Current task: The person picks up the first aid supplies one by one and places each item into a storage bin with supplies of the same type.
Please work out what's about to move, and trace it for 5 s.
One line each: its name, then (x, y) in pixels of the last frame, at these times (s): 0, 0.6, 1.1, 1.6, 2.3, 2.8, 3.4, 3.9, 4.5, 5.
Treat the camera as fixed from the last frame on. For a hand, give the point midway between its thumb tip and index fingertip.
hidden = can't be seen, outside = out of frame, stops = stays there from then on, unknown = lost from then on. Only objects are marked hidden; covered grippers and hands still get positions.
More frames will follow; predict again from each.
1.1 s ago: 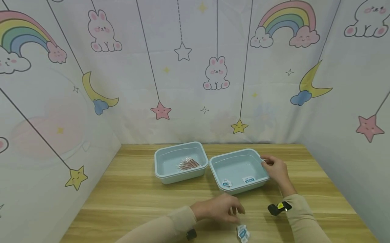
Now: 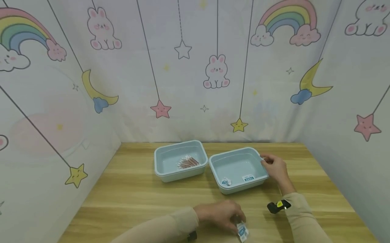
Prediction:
small white and blue wipe packet: (243, 232) (242, 234) (242, 234) (240, 236) (238, 228) (236, 224) (236, 217) (235, 212) (233, 198) (231, 190)
left hand: (237, 224) (237, 227) (236, 227) (235, 227) (231, 218) (228, 214) (226, 208) (225, 204) (224, 192) (222, 185)

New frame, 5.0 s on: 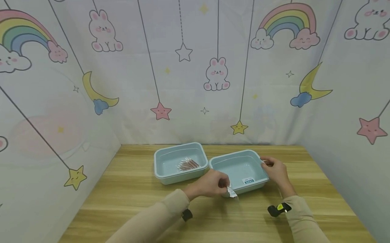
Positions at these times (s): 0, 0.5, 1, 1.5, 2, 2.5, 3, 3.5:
small white and blue wipe packet: (232, 192) (231, 186) (230, 183) (228, 182) (227, 185) stops
left hand: (223, 187) (222, 181) (221, 178) (220, 176) (221, 174) (222, 174) (216, 171) (211, 169)

